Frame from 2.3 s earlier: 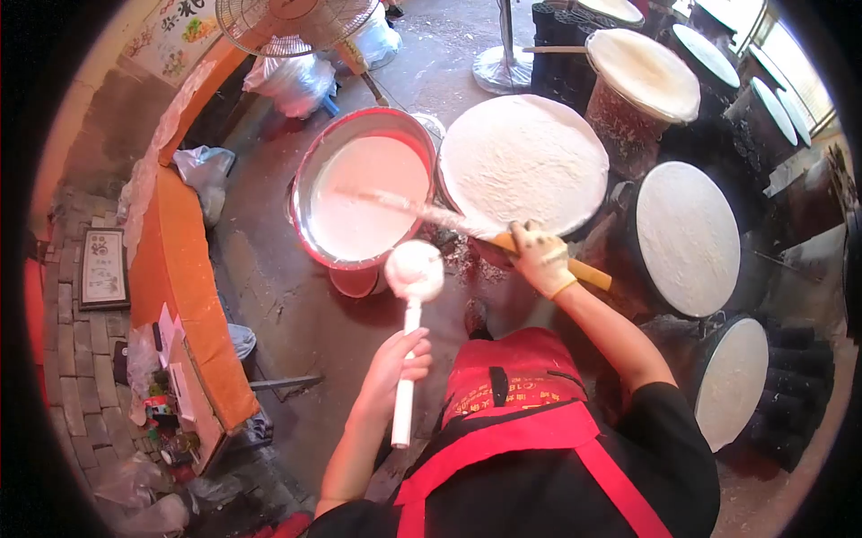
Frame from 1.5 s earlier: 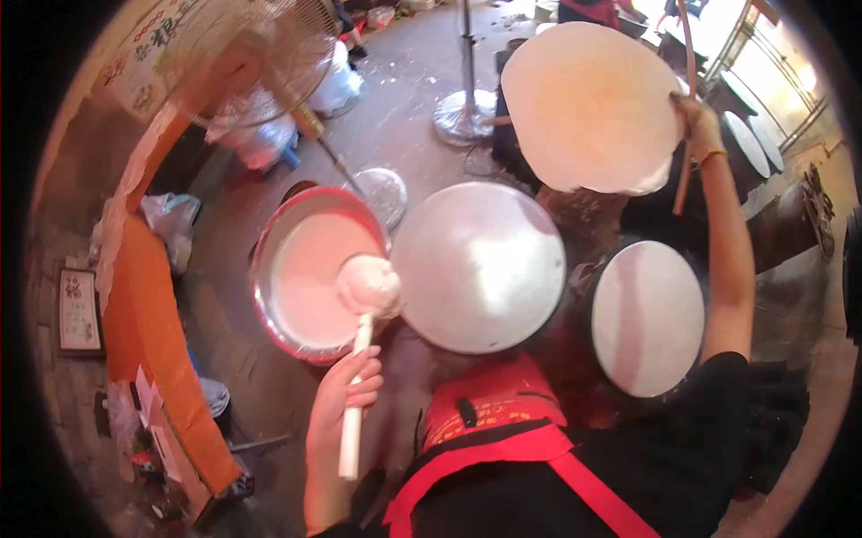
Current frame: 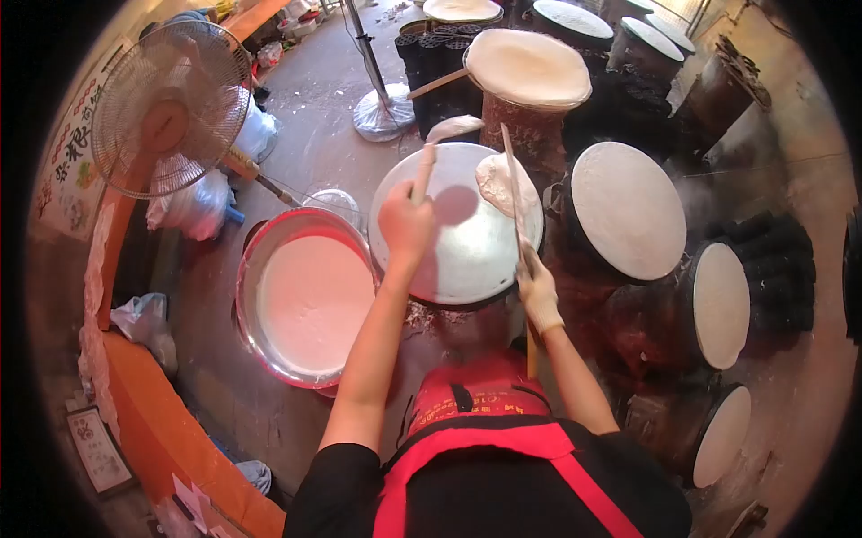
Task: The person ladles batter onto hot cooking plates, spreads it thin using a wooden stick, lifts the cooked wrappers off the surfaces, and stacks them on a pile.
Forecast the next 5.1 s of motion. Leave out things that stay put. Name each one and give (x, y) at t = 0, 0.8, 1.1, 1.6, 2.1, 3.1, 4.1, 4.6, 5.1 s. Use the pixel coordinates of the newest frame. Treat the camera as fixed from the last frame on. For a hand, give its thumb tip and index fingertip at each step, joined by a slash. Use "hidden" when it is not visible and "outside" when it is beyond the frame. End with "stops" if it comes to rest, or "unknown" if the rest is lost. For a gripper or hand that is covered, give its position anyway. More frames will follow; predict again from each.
white-handled metal ladle: (428, 159) (362, 374) (376, 378) (433, 391) (455, 406) (401, 395) (337, 466) (359, 461) (416, 435)
long flat wooden spreading stick: (521, 242) (498, 271) (468, 245) (491, 225) (489, 216) (543, 311) (443, 347) (472, 340) (536, 295)
left hand: (423, 195)/(421, 181) (364, 372)/(387, 377) (388, 376)/(404, 377) (434, 390)/(453, 381) (465, 400)/(473, 392) (412, 395)/(425, 395) (346, 467)/(358, 467) (371, 462)/(384, 462) (428, 436)/(443, 433)
right hand: (524, 264)/(529, 243) (500, 272)/(498, 253) (474, 248)/(472, 232) (506, 226)/(497, 214) (519, 211)/(502, 203) (590, 333)/(578, 324) (437, 353)/(442, 338) (478, 356)/(476, 347) (551, 309)/(543, 304)

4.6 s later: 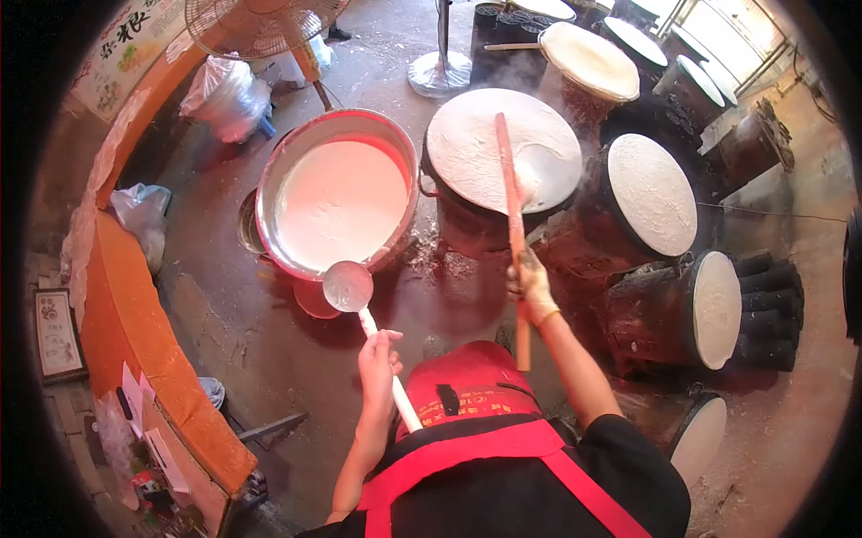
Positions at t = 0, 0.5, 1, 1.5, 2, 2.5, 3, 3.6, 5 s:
white-handled metal ladle: (369, 325) (451, 297) (468, 260) (450, 238) (460, 198) (468, 185) (457, 264) (710, 264) (489, 88)
long flat wooden spreading stick: (516, 231) (574, 217) (594, 185) (545, 206) (559, 227) (580, 210) (550, 229) (732, 297) (694, 34)
thin round wrapper: (717, 309) (717, 309) (717, 309) (717, 309) (717, 309) (717, 309) (717, 309) (717, 309) (640, 30)
left hand: (384, 329)/(398, 333) (464, 300)/(478, 304) (469, 271)/(481, 276) (462, 251)/(460, 257) (469, 205)/(464, 211) (475, 189)/(479, 198) (467, 274)/(464, 278) (706, 267)/(713, 270) (495, 96)/(499, 97)
right hand: (519, 247)/(517, 243) (586, 231)/(578, 229) (581, 204)/(583, 189) (550, 211)/(552, 202) (565, 256)/(566, 242) (569, 230)/(569, 217) (563, 257)/(562, 251) (732, 322)/(739, 312) (685, 20)/(680, 22)

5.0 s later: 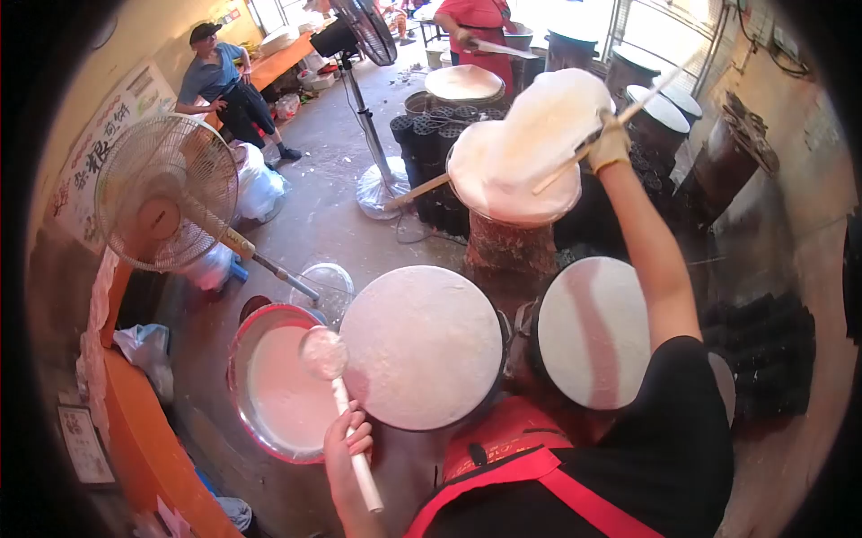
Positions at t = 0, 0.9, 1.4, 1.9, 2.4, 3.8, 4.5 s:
white-handled metal ladle: (341, 397) (338, 422) (284, 404) (286, 381) (175, 416) (749, 450) (769, 397)
long flat wooden spreading stick: (617, 124) (610, 185) (348, 387) (320, 398) (286, 412) (726, 488) (707, 471)
thin round wrapper: (552, 128) (517, 166) stops
left hand: (346, 408)/(354, 400) (333, 437)/(344, 424) (281, 408)/(281, 395) (284, 378)/(290, 376) (163, 410)/(179, 410) (742, 453)/(749, 444) (761, 409)/(759, 411)
right hand: (602, 106)/(596, 111) (597, 180)/(595, 187) (357, 395)/(347, 381) (342, 417)/(324, 396) (346, 438)/(313, 419) (718, 498)/(727, 487) (703, 478)/(707, 470)

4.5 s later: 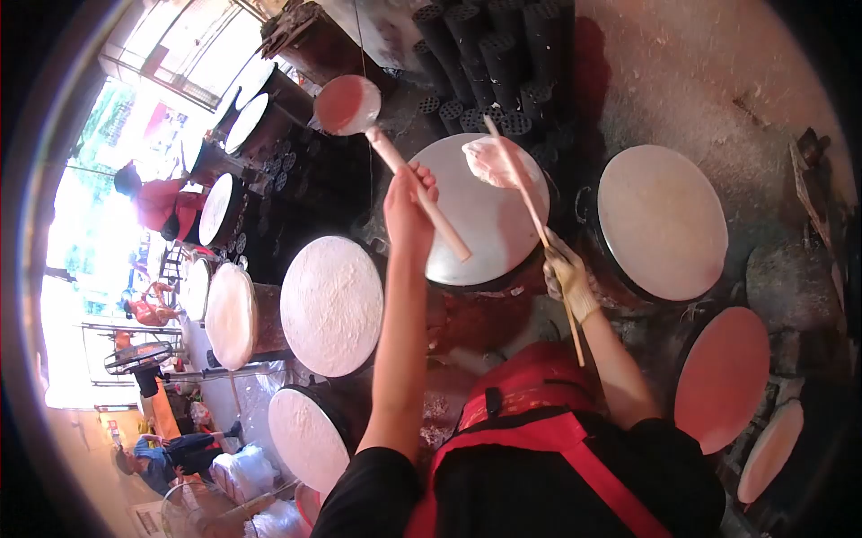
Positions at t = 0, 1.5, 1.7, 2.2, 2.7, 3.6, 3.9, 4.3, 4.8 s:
white-handled metal ladle: (387, 151) (430, 357) (436, 373) (453, 380) (445, 349) (380, 454) (391, 446) (428, 416) (456, 372)
long flat wooden spreading stick: (543, 235) (481, 212) (516, 203) (499, 176) (552, 228) (453, 317) (449, 322) (510, 287) (526, 247)
left hand: (403, 167)/(418, 164) (444, 353)/(460, 354) (453, 365)/(469, 365) (471, 374)/(487, 373) (461, 356)/(474, 362) (393, 460)/(406, 465) (404, 452)/(416, 457) (443, 423)/(456, 427) (452, 392)/(465, 378)
right hand: (547, 248)/(546, 232) (501, 214)/(489, 209) (540, 200)/(521, 193) (519, 179)/(508, 181) (577, 245)/(564, 237) (454, 327)/(457, 306) (459, 323)/(454, 321) (522, 299)/(516, 290) (528, 252)/(519, 241)

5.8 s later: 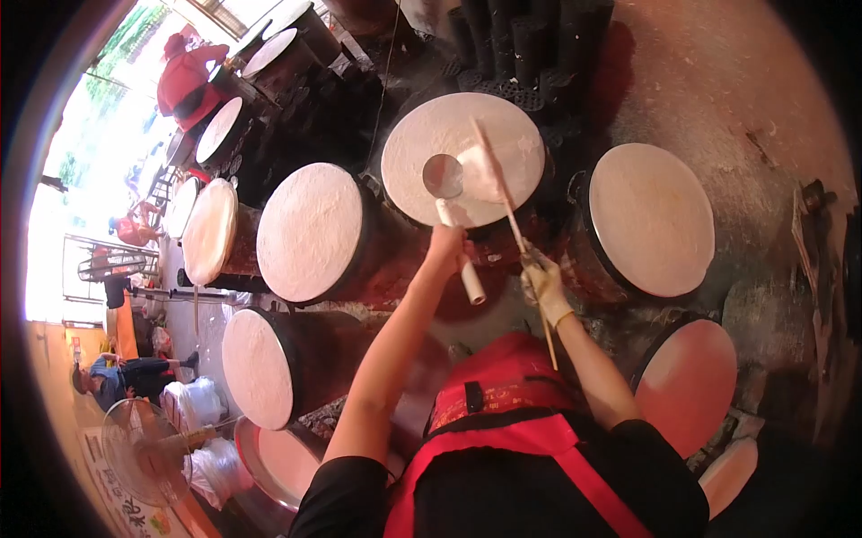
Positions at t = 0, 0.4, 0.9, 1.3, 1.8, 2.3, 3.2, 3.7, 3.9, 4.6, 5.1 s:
white-handled metal ladle: (448, 222) (423, 246) (398, 348) (392, 361) (390, 358) (392, 362) (517, 281) (546, 229) (588, 229) (713, 322) (752, 273)
long flat wooden spreading stick: (520, 242) (533, 218) (378, 378) (382, 393) (378, 395) (378, 391) (602, 215) (773, 239) hidden (684, 537) (769, 382)
thin round wrapper: (652, 219) (652, 219) (652, 219) (652, 219) (652, 219) (652, 219) (652, 219) (718, 209) (817, 301) (720, 486) (722, 483)
left hand: (462, 219)/(461, 225) (426, 257)/(424, 264) (408, 356)/(411, 362) (402, 367)/(405, 369) (399, 368)/(403, 367) (401, 370)/(404, 372) (502, 288)/(520, 296) (545, 237)/(551, 248) (581, 229)/(593, 242) (714, 338)/(703, 318) (743, 293)/(739, 281)
right hand: (525, 251)/(524, 239) (541, 235)/(538, 224) (432, 335)/(426, 333) (482, 252)/(480, 249) (489, 246)/(488, 244) (462, 285)/(462, 287) (613, 250)/(628, 231) (764, 225)/(763, 238) unknown

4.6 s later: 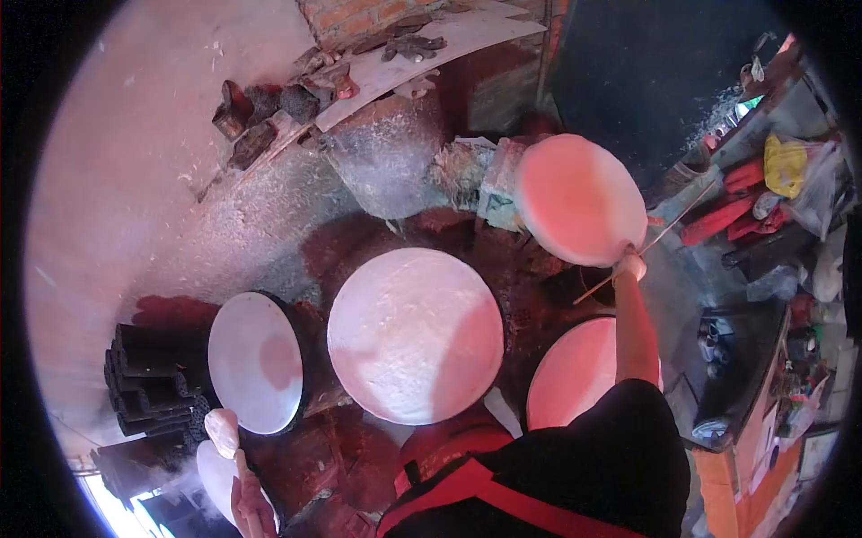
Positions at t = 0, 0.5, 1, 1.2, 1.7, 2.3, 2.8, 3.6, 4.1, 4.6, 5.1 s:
white-handled metal ladle: (240, 461) (196, 428) (226, 363) (208, 351) (200, 448) (234, 499) (252, 501) (283, 511) (271, 505) outside outside
long flat wooden spreading stick: (645, 247) (318, 309) (296, 380) (274, 376) (253, 396) (247, 390) (244, 373) (256, 342) (280, 366) (283, 442) (281, 463)
left hand: (245, 469)/(244, 461) (208, 444)/(206, 439) (236, 373)/(231, 370) (215, 361)/(211, 360) (203, 455)/(204, 446) (239, 499)/(251, 506) (257, 498)/(266, 495) (287, 507)/(297, 503) (278, 505)/(290, 502) outside outside
right hand: (628, 239)/(630, 241) (399, 326)/(376, 316) (324, 412)/(314, 393) (278, 391)/(276, 374) (254, 403)/(256, 397) (246, 393)/(249, 390) (255, 379)/(255, 376) (264, 346)/(254, 345) (292, 383)/(288, 374) (297, 463)/(293, 453) (283, 471)/(281, 457)

